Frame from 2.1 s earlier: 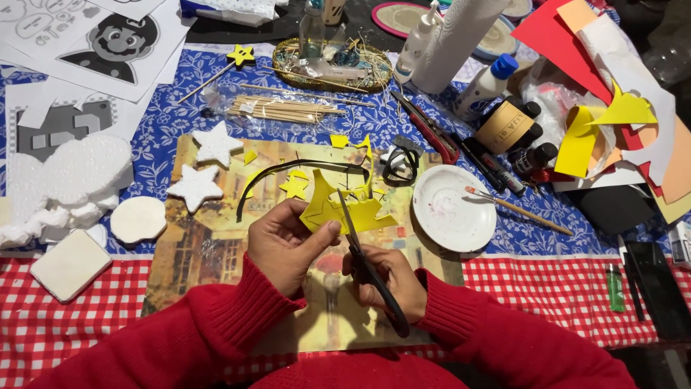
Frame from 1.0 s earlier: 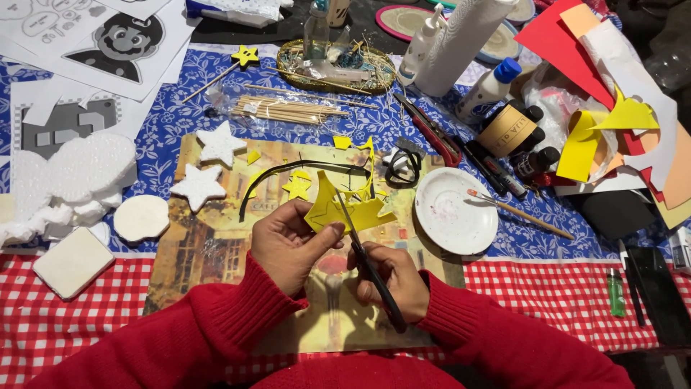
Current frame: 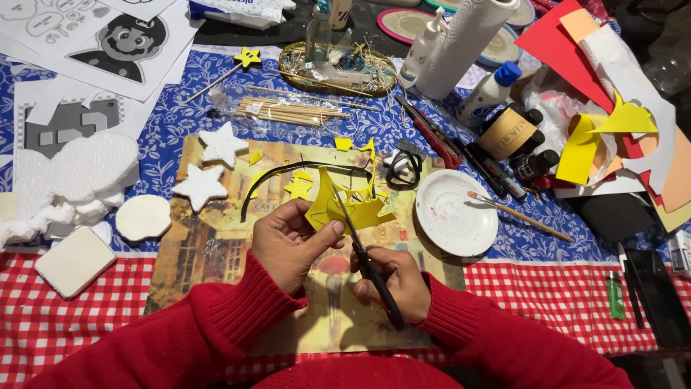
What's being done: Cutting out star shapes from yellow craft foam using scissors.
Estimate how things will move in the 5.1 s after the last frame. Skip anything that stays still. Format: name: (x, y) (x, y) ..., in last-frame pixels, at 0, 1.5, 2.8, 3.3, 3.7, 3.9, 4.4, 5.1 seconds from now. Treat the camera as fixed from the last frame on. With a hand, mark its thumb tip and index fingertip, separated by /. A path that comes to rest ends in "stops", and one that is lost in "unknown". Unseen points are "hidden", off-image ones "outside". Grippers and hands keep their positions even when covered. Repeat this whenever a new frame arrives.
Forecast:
yellow foam piece with star outline: (327, 210) (346, 232) (349, 236) (347, 236) (323, 205) (325, 201) (331, 207) (332, 209)
left hand: (335, 226)/(333, 210) (343, 237)/(345, 227) (348, 242)/(352, 237) (346, 241)/(347, 235) (326, 221)/(324, 206) (322, 217)/(314, 198) (329, 219)/(324, 204) (331, 221)/(326, 207)

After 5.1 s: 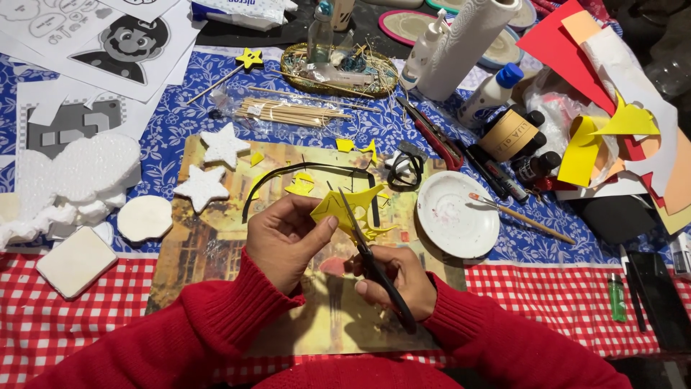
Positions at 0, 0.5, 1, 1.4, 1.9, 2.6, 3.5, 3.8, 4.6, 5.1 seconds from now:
yellow foam piece with star outline: (333, 209) (331, 209) (330, 208) (330, 207) (330, 207) (342, 222) (340, 222) (340, 221) (320, 197) (326, 202)
left hand: (331, 221)/(326, 206) (329, 221)/(325, 203) (330, 220)/(324, 204) (330, 218)/(326, 203) (329, 219)/(325, 202) (338, 232)/(334, 230) (339, 233)/(337, 229) (338, 233)/(335, 228) (311, 206)/(301, 184) (321, 213)/(308, 198)
right hand: (359, 285)/(352, 273) (358, 284)/(357, 278) (358, 281)/(361, 279) (360, 284)/(358, 276) (362, 286)/(357, 276) (358, 290)/(358, 288) (355, 286)/(351, 283) (357, 283)/(350, 280) (364, 291)/(363, 284) (367, 286)/(365, 278)

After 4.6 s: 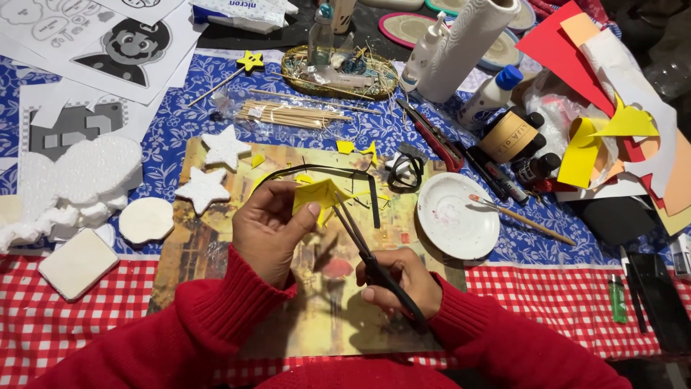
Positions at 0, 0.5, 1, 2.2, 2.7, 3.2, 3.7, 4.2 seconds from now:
yellow foam piece with star outline: (320, 199) (326, 204) (332, 211) stops
left hand: (311, 208)/(301, 186) (321, 215)/(308, 199) (326, 219)/(314, 210) stops

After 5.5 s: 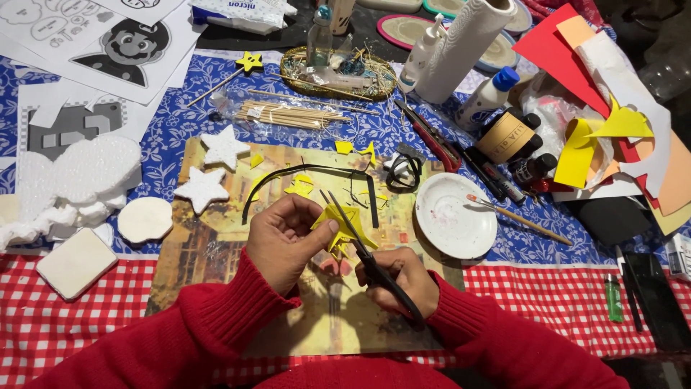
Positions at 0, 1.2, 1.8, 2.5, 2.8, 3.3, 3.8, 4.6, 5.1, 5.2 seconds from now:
yellow foam piece with star outline: (335, 219) (338, 226) (346, 231) (346, 231) (345, 230) (345, 230) (336, 229) (328, 213) (331, 218) (331, 218)
left hand: (332, 226)/(323, 215) (334, 232)/(324, 220) (342, 241)/(336, 235) (342, 240)/(337, 235) (340, 238)/(335, 233) (341, 239)/(337, 234) (334, 234)/(328, 225) (326, 221)/(321, 207) (330, 227)/(324, 215) (329, 227)/(323, 215)
right hand: (371, 293)/(366, 286) (369, 296)/(366, 292) (361, 303)/(357, 298) (360, 296)/(354, 292) (359, 297)/(355, 292) (358, 293)/(339, 277) (360, 278)/(359, 280) (355, 296)/(335, 262) (353, 293)/(342, 281) (354, 294)/(343, 281)

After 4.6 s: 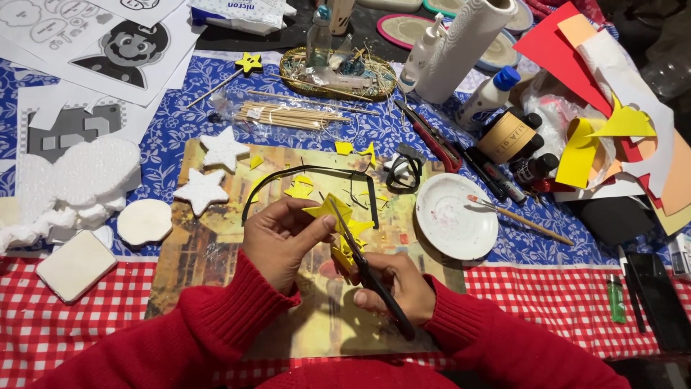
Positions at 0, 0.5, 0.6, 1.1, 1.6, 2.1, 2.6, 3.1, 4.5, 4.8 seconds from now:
yellow foam piece with star outline: (328, 213) (332, 218) (331, 218) (331, 218) (330, 217) (330, 217) (330, 214) (340, 225) (345, 229) (346, 229)
left hand: (326, 221)/(321, 207) (330, 227)/(324, 215) (330, 227)/(324, 215) (330, 226)/(325, 215) (330, 225)/(326, 214) (331, 225)/(325, 216) (327, 220)/(326, 212) (333, 233)/(329, 227) (337, 237)/(335, 230) (340, 240)/(340, 233)
right hand: (355, 296)/(336, 262) (354, 294)/(343, 281) (354, 294)/(343, 281) (357, 292)/(343, 280) (351, 288)/(334, 268) (352, 286)/(340, 273) (352, 284)/(342, 276) (360, 292)/(360, 293) (357, 296)/(355, 292) (355, 293)/(352, 289)

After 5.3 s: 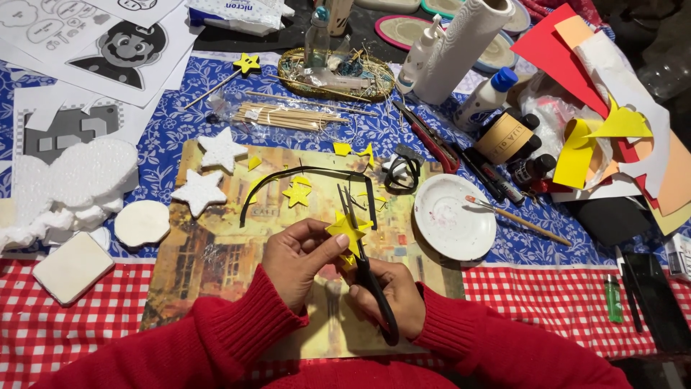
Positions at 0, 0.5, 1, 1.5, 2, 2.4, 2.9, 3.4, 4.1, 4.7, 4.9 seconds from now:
black-handled scissors: (364, 266) (375, 249) (369, 263) (363, 267) (362, 266) (362, 264) (362, 261) (363, 260) (362, 263) stops
yellow foam piece with star outline: (345, 230) (330, 227) (329, 216) (333, 220) stops
left hand: (340, 241)/(340, 233) (331, 232)/(331, 224) (325, 226)/(320, 209) (327, 229)/(321, 217) stops
right hand: (354, 289)/(342, 276) (362, 271)/(360, 268) (361, 290)/(359, 278) (352, 294)/(347, 280) (351, 293)/(346, 276) (350, 292)/(345, 275) (351, 285)/(356, 283) (352, 284)/(349, 277) (355, 289)/(353, 282) (359, 293)/(354, 283) (359, 295)/(352, 282)

